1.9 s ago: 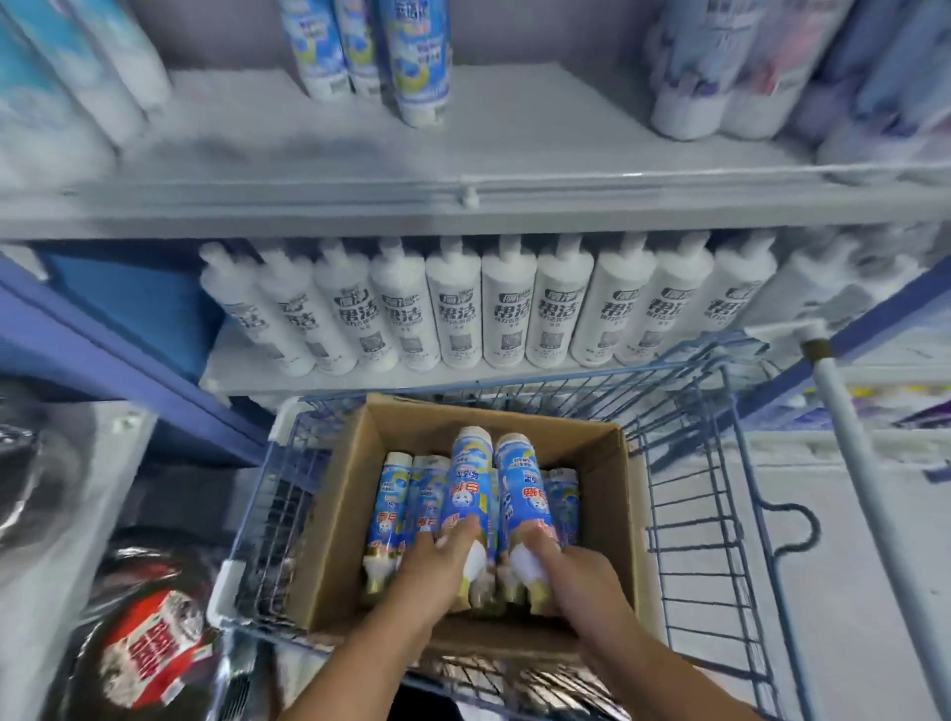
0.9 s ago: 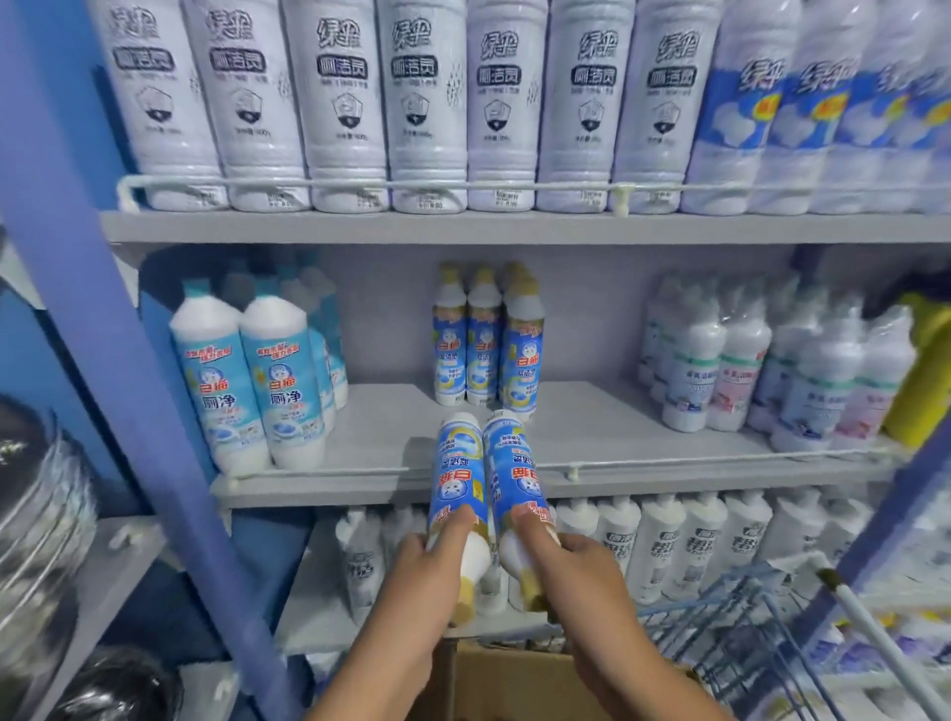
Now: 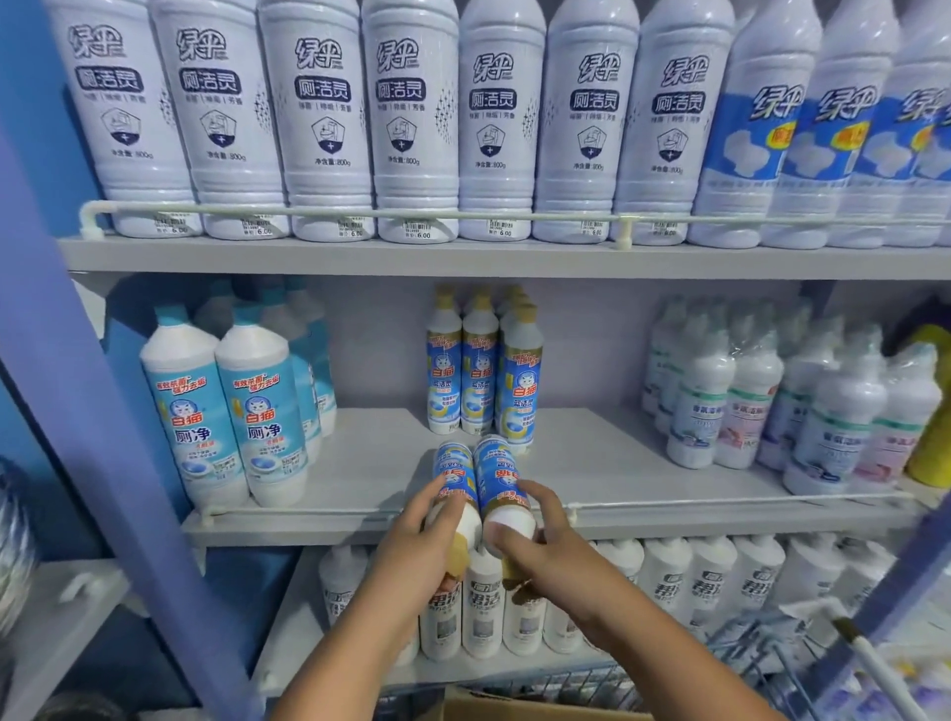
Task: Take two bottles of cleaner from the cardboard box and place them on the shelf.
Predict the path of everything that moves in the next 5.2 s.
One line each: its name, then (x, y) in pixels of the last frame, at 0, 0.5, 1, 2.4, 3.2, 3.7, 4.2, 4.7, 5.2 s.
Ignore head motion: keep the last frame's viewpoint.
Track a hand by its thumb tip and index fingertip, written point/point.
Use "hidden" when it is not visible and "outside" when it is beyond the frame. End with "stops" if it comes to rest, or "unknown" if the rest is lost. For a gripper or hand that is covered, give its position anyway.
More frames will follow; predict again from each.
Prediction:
blue-label cleaner bottle with yellow cap: (456, 495) (459, 487) (452, 483) (451, 411) (453, 408) (447, 395) (444, 385) stops
blue-label cleaner bottle with yellow cap: (501, 491) (507, 491) (507, 486) (499, 411) (498, 409) (490, 396) (484, 385) (484, 381) (483, 377)
left hand: (462, 495)/(456, 471) (477, 571)/(465, 488) (470, 546)/(464, 482) (474, 462)/(447, 429) (462, 470)/(445, 438) (455, 451)/(439, 435) (451, 435)/(435, 423) (451, 428)/(433, 420) (451, 436)/(438, 430)
right hand: (486, 530)/(510, 479) (492, 572)/(513, 474) (498, 562)/(503, 485) (485, 453)/(500, 409) (487, 459)/(501, 428) (480, 445)/(496, 439) (483, 435)/(494, 438) (487, 442)/(486, 435) (477, 437)/(492, 442)

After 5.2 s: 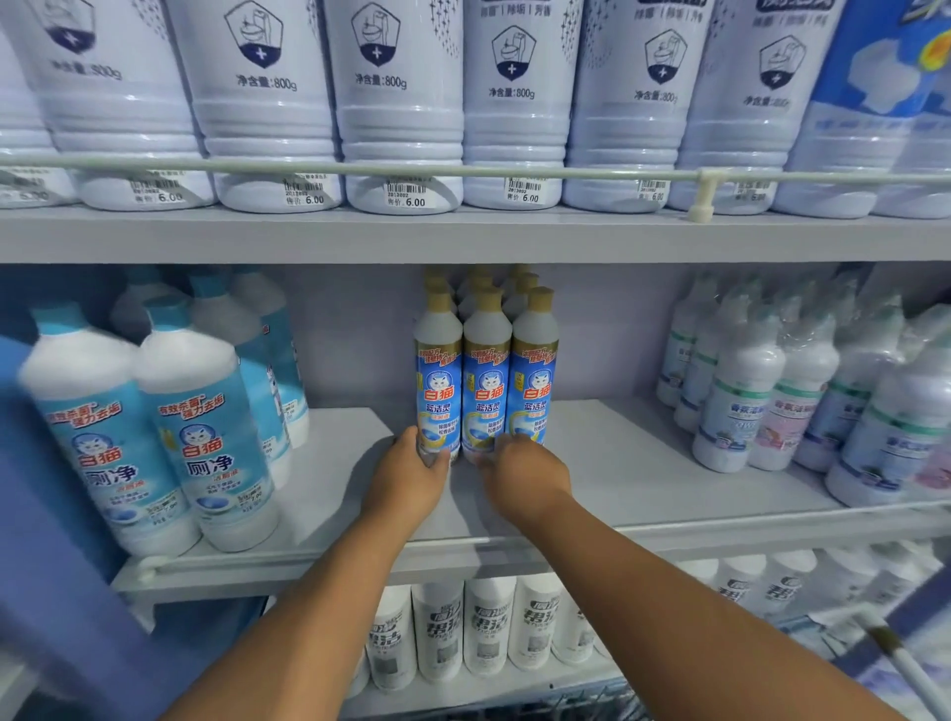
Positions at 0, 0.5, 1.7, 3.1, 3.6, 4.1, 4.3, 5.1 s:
left hand: (449, 449)/(433, 440) (464, 508)/(440, 461) outside outside outside outside outside outside
right hand: (481, 449)/(497, 451) (488, 521)/(508, 467) outside outside outside outside outside outside

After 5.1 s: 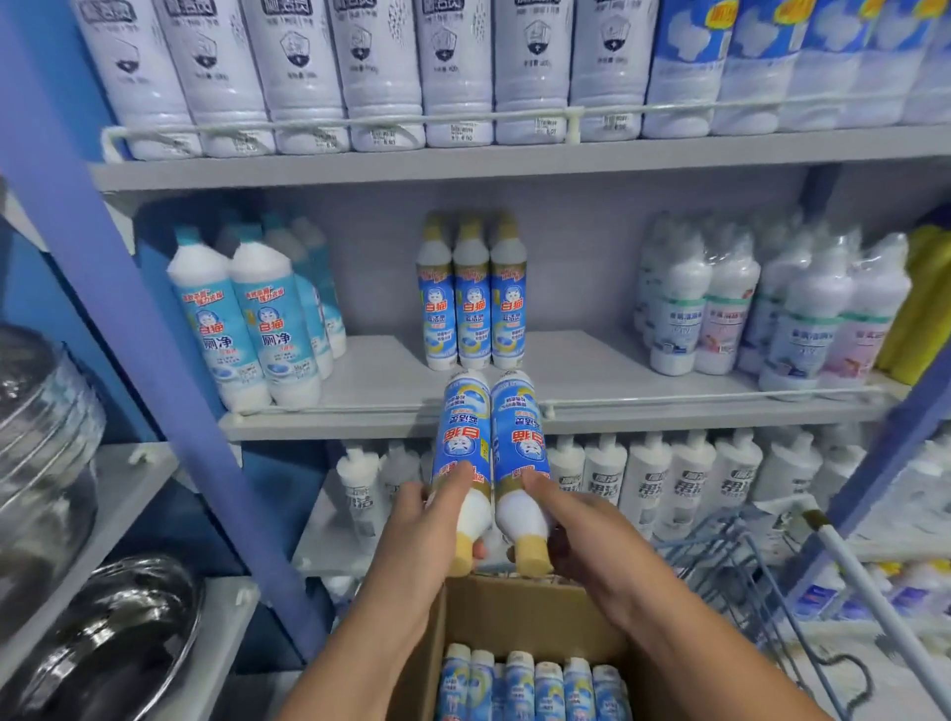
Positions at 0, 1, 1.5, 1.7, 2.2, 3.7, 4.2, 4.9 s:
blue-label cleaner bottle with yellow cap: (465, 461) (429, 377) (422, 366) (421, 366) (419, 311) (431, 312) stops
blue-label cleaner bottle with yellow cap: (519, 461) (469, 378) (471, 372) (470, 371) (467, 315) (483, 318) (482, 316) (473, 309)
left hand: (470, 467)/(461, 488) (436, 380)/(428, 379) (452, 444)/(438, 369) (450, 440)/(440, 376) (435, 267)/(432, 284) (442, 372)/(433, 348) (446, 371)/(437, 353) (449, 362)/(424, 354)
right hand: (522, 474)/(506, 510) (465, 386)/(479, 360) (456, 441)/(479, 364) (454, 431)/(479, 362) (451, 274)/(475, 312) (476, 365)/(497, 336) (469, 361)/(484, 334) (459, 360)/(474, 339)

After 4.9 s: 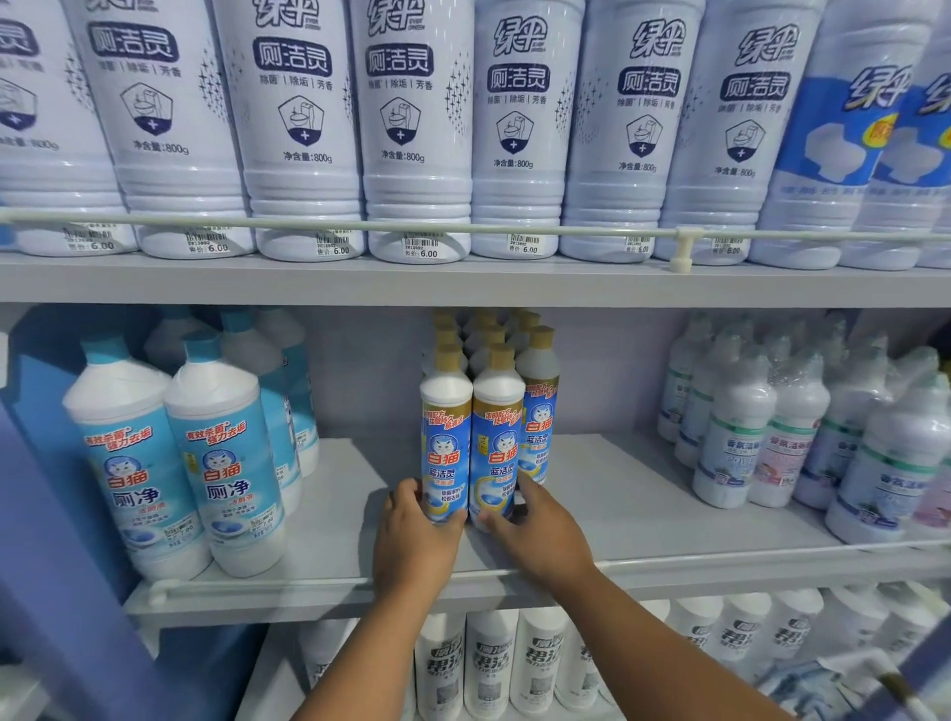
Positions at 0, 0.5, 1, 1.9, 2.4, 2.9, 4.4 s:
left hand: (465, 506)/(431, 493) (460, 502)/(431, 486) (465, 507)/(428, 486) outside outside outside outside
right hand: (481, 507)/(496, 472) (483, 502)/(497, 480) (479, 504)/(495, 491) outside outside outside outside

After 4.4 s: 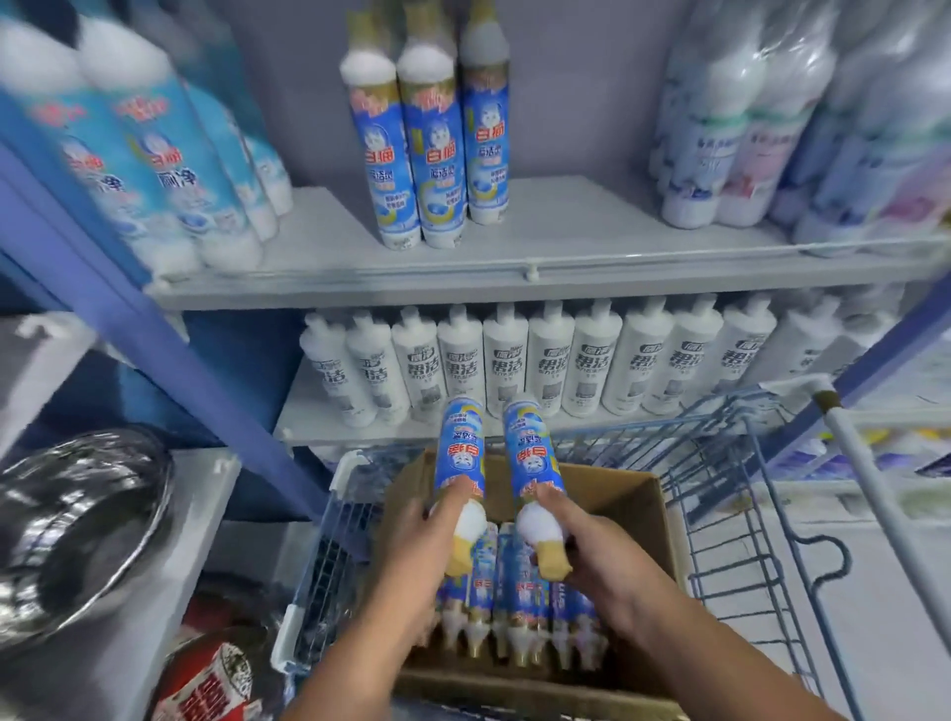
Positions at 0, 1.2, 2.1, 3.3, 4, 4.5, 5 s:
blue-label cleaner bottle with yellow cap: (461, 476) (434, 259) (424, 222) (437, 137) (429, 156) (422, 155) (421, 152)
blue-label cleaner bottle with yellow cap: (533, 476) (490, 249) (486, 208) (504, 147) (490, 137) (489, 133) (484, 130)
left hand: (470, 479)/(465, 503) (438, 256)/(445, 288) (458, 287)/(432, 207) (465, 134)/(414, 83) (457, 230)/(422, 200) (445, 241)/(418, 205) (446, 240)/(417, 205)
right hand: (537, 492)/(519, 518) (485, 244)/(475, 255) (471, 275)/(497, 184) (488, 193)/(502, 162) (472, 199)/(489, 161) (475, 206)/(498, 179) (472, 204)/(493, 187)

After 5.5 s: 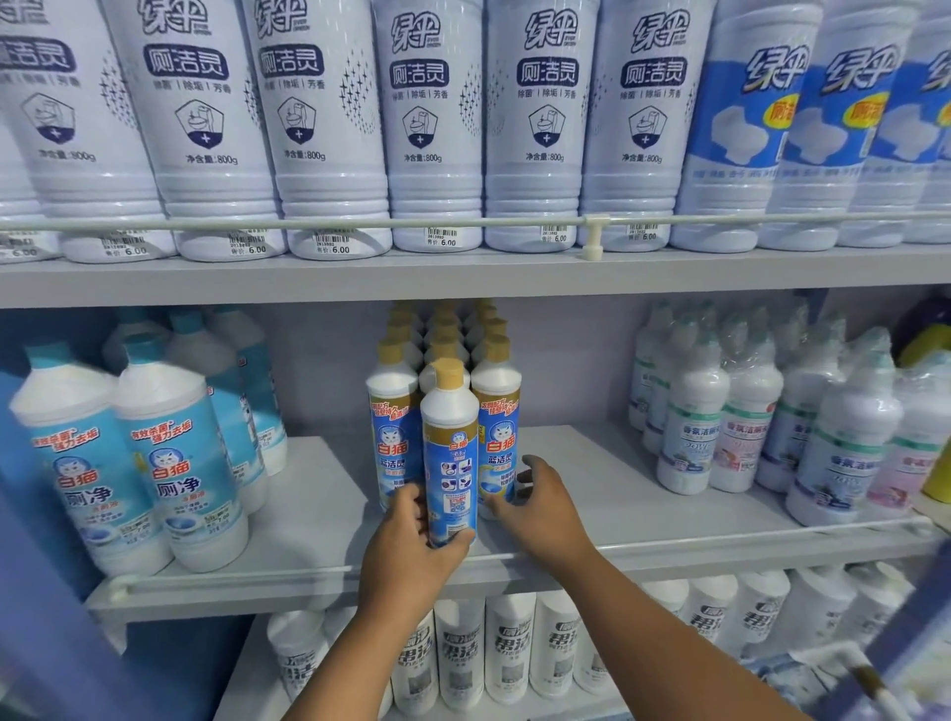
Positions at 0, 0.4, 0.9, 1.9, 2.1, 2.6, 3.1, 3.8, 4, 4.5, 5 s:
blue-label cleaner bottle with yellow cap: (450, 450) (491, 450) (504, 451) (504, 448) (502, 448) (502, 448) (502, 448) hidden hidden hidden hidden
blue-label cleaner bottle with yellow cap: (498, 421) (494, 352) (494, 352) (494, 352) (494, 352) hidden hidden hidden hidden hidden hidden
left hand: (476, 538)/(439, 504) (499, 543)/(479, 501) (495, 538)/(486, 505) (501, 534)/(481, 505) (495, 567)/(474, 517) outside/(472, 698) outside outside outside outside outside
right hand: (486, 488)/(519, 455) (489, 510)/(501, 478) (489, 518)/(514, 470) (500, 525)/(510, 494) (517, 563)/(535, 522) outside/(606, 705) outside outside outside outside outside

